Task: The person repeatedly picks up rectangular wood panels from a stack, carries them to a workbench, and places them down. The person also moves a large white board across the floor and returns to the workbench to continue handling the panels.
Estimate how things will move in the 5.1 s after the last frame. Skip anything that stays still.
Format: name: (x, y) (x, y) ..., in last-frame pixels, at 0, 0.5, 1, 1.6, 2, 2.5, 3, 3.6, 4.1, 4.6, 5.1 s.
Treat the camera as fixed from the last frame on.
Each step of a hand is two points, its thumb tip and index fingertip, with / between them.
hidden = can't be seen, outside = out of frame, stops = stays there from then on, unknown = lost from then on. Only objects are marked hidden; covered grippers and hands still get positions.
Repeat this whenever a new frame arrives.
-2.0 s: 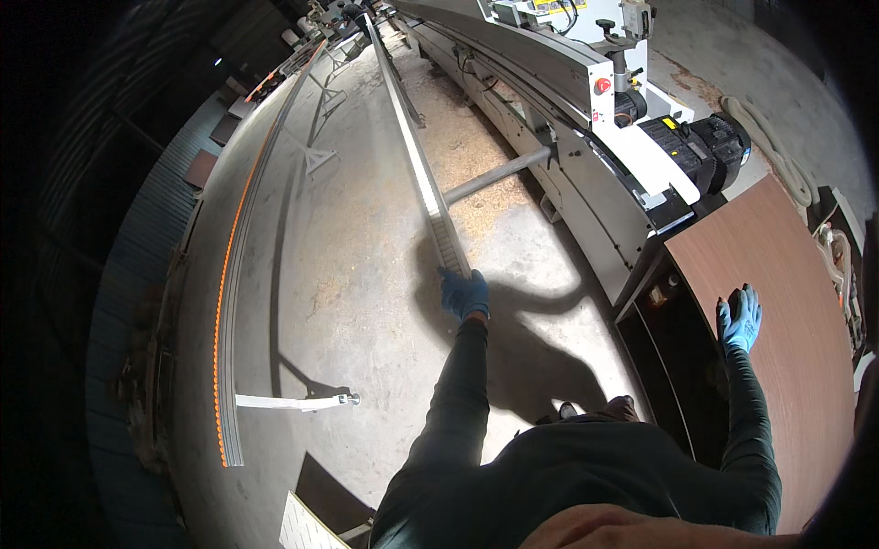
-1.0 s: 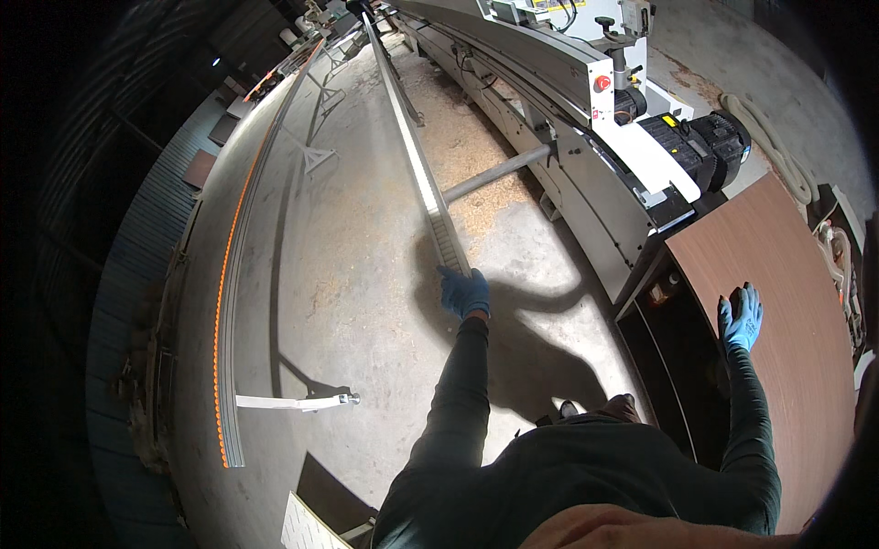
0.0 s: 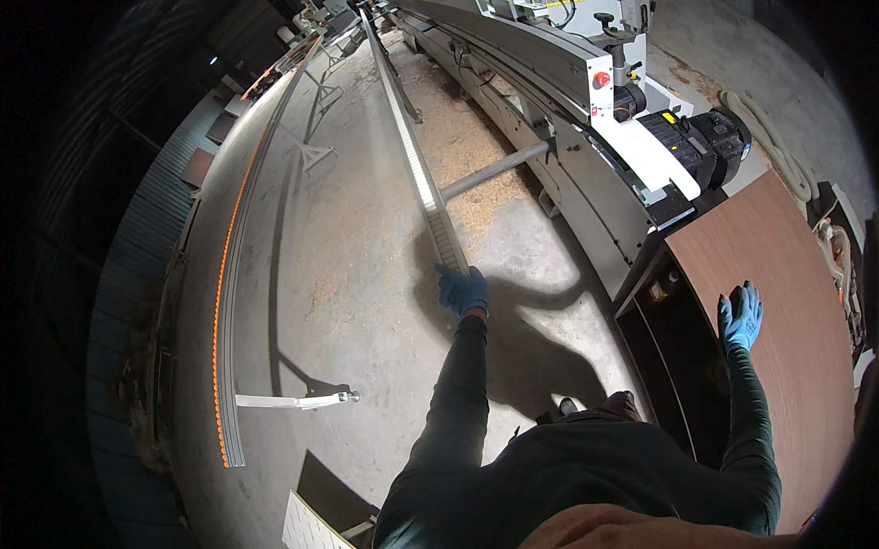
pneumatic hand tool with hose: hidden hidden hidden hidden hidden hidden hidden hidden hidden (790, 399) (754, 330)
left hand: (470, 269)/(433, 267) (470, 269)/(433, 266) (470, 269)/(433, 266) (469, 269)/(433, 266) (471, 268)/(433, 267) (469, 266)/(432, 266) (462, 252)/(434, 255) (560, 311)/(523, 314) (623, 343)/(589, 335) (597, 316)/(583, 314) (571, 238)/(557, 238)
right hand: (728, 300)/(746, 287) (728, 300)/(746, 287) (728, 300)/(746, 287) (728, 300)/(746, 286) (728, 300)/(746, 285) (726, 298)/(744, 287) (715, 278)/(727, 275) unknown

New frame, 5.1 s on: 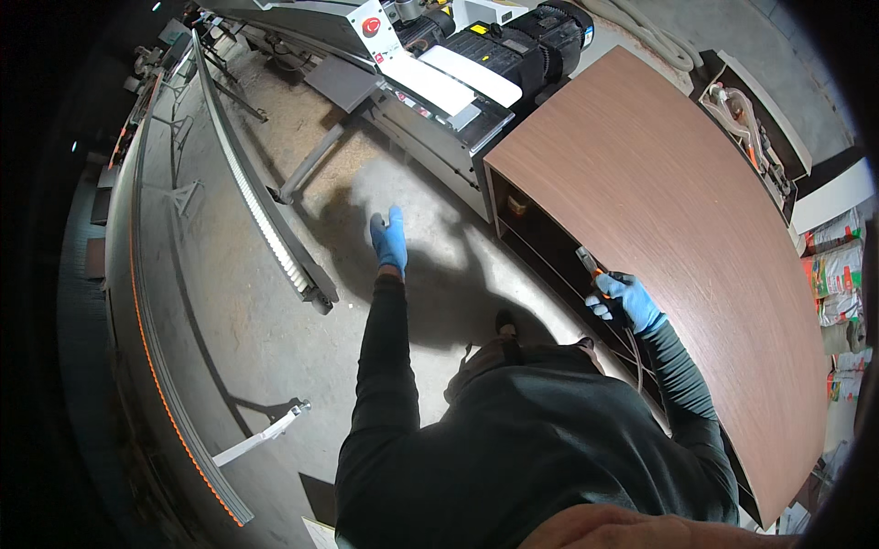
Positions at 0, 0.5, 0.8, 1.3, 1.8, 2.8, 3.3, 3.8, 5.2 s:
dark grey panel with stickers: (342, 82) (368, 96) (390, 109) (433, 141) (512, 270) (374, 548) outside outside outside
pneumatic hand tool with hose: (596, 272) (591, 259) (585, 256) (576, 246) (600, 312) (427, 532) (393, 545) (388, 547) (492, 480)
left hand: (394, 209)/(385, 211) (366, 133)/(375, 140) (390, 127)/(403, 123) (438, 162)/(447, 154) (498, 301)/(497, 283) (412, 529)/(406, 528) outside (364, 546)/outside (407, 433)/(400, 422)
right hand: (599, 276)/(595, 288) (599, 280)/(599, 291) (595, 284)/(599, 288) (592, 267)/(598, 270) (595, 291)/(612, 288) (472, 475)/(482, 476) (440, 514)/(446, 501) (432, 520)/(438, 507) (528, 438)/(548, 426)

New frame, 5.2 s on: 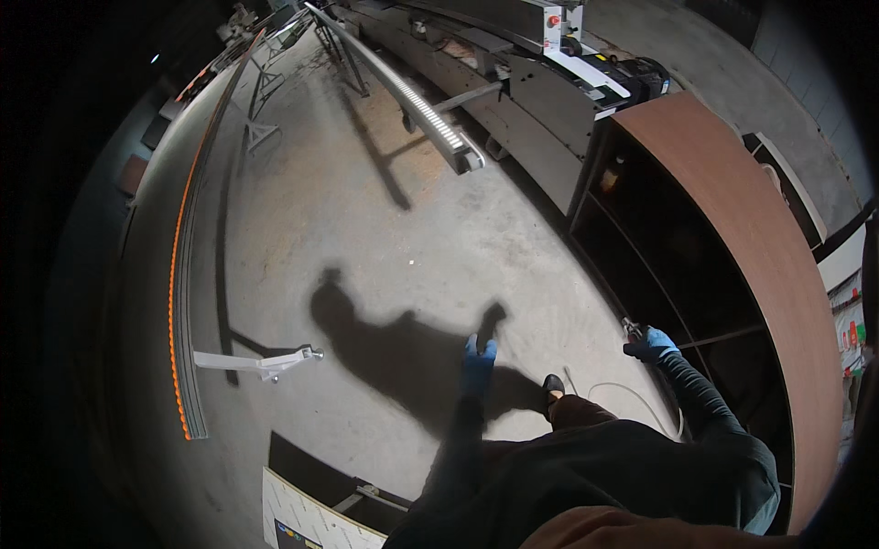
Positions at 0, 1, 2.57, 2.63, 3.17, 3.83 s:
plain dark grey panel: (486, 41) (542, 54) (425, 434) (410, 450) outside outside
pneumatic hand tool with hose: (633, 331) (643, 160) (545, 381) (536, 390) (433, 501) (431, 501)
left hand: (490, 344)/(477, 339) (535, 78)/(536, 86) (464, 427)/(456, 414) (439, 458)/(433, 446) outside (364, 538)/outside
right hand: (627, 347)/(641, 343) (648, 170)/(648, 164) (562, 387)/(567, 378) (544, 406)/(552, 397) (439, 510)/(440, 497) (432, 511)/(440, 498)

